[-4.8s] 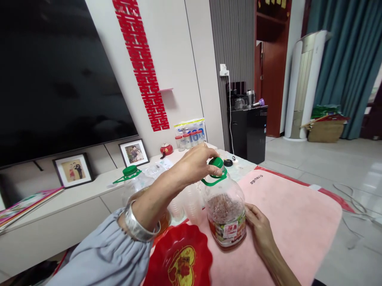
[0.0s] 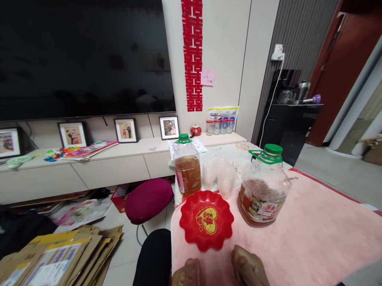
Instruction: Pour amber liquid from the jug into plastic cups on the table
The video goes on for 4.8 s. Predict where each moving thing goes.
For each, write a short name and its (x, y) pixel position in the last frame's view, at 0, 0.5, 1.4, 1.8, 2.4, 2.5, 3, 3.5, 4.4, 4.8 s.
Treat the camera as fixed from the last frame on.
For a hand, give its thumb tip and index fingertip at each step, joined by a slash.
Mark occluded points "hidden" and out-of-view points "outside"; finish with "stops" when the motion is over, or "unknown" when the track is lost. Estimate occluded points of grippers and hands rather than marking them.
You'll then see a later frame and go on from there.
clear plastic cup: (227, 176) (227, 176) (227, 176) (226, 175) (225, 175) (225, 176) (225, 175) (225, 175) (227, 160) (208, 204)

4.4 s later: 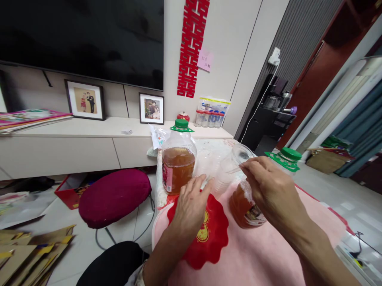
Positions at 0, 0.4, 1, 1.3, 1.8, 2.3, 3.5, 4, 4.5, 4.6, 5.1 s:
green screw cap: (291, 154) (291, 154) (291, 154) (295, 151) (278, 233) (240, 258) (247, 254) (247, 254) hidden hidden hidden
partly filled clear jug with green handle and colorful label: (255, 199) (255, 199) (255, 199) (255, 199) (255, 199) (255, 199) (255, 199) (264, 187) (271, 192) (275, 193) (273, 200)
clear plastic cup: (236, 160) (202, 207) (211, 213) (215, 216) (214, 220) (200, 212) stops
left hand: (198, 195)/(212, 180) (195, 232)/(197, 189) unknown
right hand: (250, 173)/(239, 176) (212, 220)/(206, 220) (287, 151)/(290, 146) (280, 150)/(282, 151) (276, 234)/(259, 229) (235, 245)/(232, 253) (281, 218)/(258, 185) (274, 218)/(256, 180) (277, 223)/(259, 187) (284, 224)/(262, 189) (281, 231)/(258, 191)

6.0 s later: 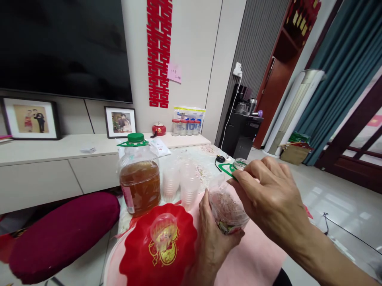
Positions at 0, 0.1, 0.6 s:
right hand: (233, 177)/(239, 185) (248, 179)/(246, 183) (262, 166)/(258, 169)

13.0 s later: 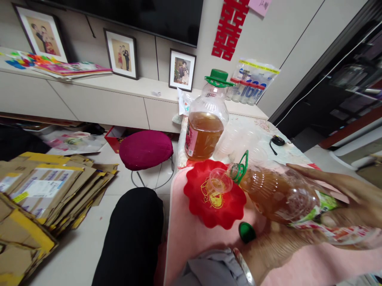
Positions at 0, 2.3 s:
partly filled clear jug with green handle and colorful label: (284, 195) (325, 182)
left hand: (231, 135)/(212, 124) (344, 236)/(274, 169)
right hand: (320, 215)/(292, 170) (340, 223)/(312, 170)

